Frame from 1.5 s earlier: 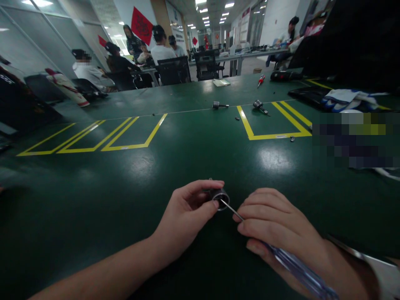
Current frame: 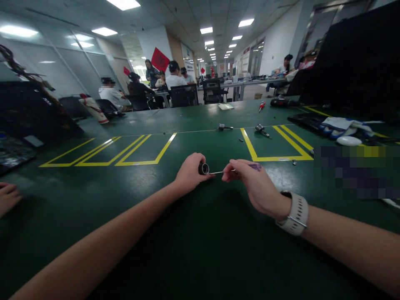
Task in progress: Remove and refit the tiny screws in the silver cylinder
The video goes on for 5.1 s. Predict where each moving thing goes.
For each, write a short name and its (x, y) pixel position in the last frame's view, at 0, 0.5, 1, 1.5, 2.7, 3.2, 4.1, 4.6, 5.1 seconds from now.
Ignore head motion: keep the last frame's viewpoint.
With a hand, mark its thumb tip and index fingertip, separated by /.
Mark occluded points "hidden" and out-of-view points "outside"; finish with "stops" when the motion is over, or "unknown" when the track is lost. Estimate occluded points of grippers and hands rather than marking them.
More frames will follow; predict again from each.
silver metal cylinder: (204, 168) (203, 173) (206, 178) (206, 180) (208, 183) (208, 185) (207, 183) (205, 178) (206, 178)
purple-handled screwdriver: (238, 169) (233, 176) (227, 187) (234, 178) (230, 177) (232, 188) (235, 179) stops
left hand: (213, 176)/(204, 167) (211, 176)/(208, 174) (213, 179)/(209, 180) (213, 181)/(210, 182) (209, 181)/(210, 184) (209, 182)/(210, 185) (210, 181)/(211, 184) (210, 178)/(209, 181) (211, 177)/(209, 181)
right hand: (231, 162)/(226, 174) (226, 175)/(224, 176) (222, 188)/(217, 189) (228, 178)/(225, 182) (228, 177)/(224, 180) (225, 185)/(220, 189) (227, 179)/(223, 183) (227, 176)/(223, 179) (232, 175)/(230, 178)

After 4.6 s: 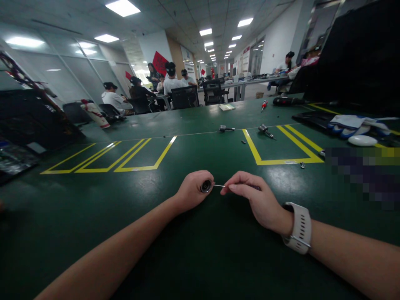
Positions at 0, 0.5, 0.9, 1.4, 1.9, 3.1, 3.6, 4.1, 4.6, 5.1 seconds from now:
left hand: (211, 185)/(211, 189) (212, 185)/(210, 189) (211, 184)/(210, 188) (213, 183)/(209, 187) (213, 184)/(208, 187) (215, 185)/(209, 187) (213, 187)/(211, 189) (216, 187)/(210, 190) (210, 184)/(212, 178) (213, 184)/(210, 177)
right hand: (230, 185)/(225, 189) (235, 184)/(232, 188) (234, 185)/(233, 191) (229, 186)/(225, 188) (226, 184)/(223, 186) (233, 181)/(230, 183) (231, 184)/(229, 187) (235, 185)/(234, 189) (234, 182)/(232, 185) (232, 182)/(230, 184)

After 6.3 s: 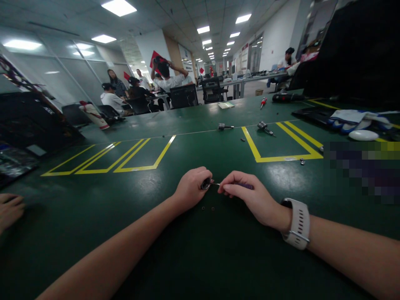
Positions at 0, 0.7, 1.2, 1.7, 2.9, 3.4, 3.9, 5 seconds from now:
silver metal cylinder: (205, 183) (205, 184) (204, 184) (205, 184) (193, 168) (181, 165) (184, 196) (208, 220)
purple-handled screwdriver: (234, 186) (233, 182) (233, 182) (235, 185) (223, 189) (209, 233) (245, 249) (270, 240)
left hand: (211, 182)/(208, 187) (210, 182)/(208, 187) (213, 183)/(208, 187) (213, 183)/(208, 188) (201, 167)/(197, 168) (190, 160)/(187, 161) (197, 195)/(197, 186) (211, 228)/(211, 204)
right hand: (225, 186)/(223, 189) (226, 184)/(223, 186) (231, 182)/(229, 184) (233, 183)/(232, 187) (216, 193)/(209, 189) (206, 239)/(192, 241) (240, 253)/(226, 253) (247, 230)/(258, 254)

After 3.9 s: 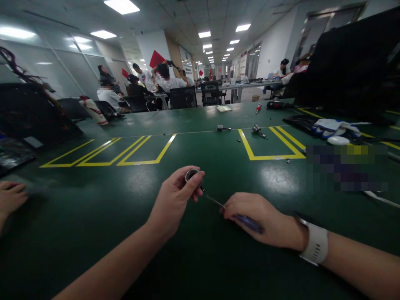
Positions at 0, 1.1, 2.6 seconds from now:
silver metal cylinder: (193, 178) (210, 197) (209, 206)
purple-handled screwdriver: (238, 217) (256, 207) (254, 247)
left hand: (203, 175)/(202, 171) (213, 202)/(213, 186) (213, 206)/(214, 197)
right hand: (234, 220)/(223, 220) (240, 201)/(247, 218) (236, 238)/(231, 244)

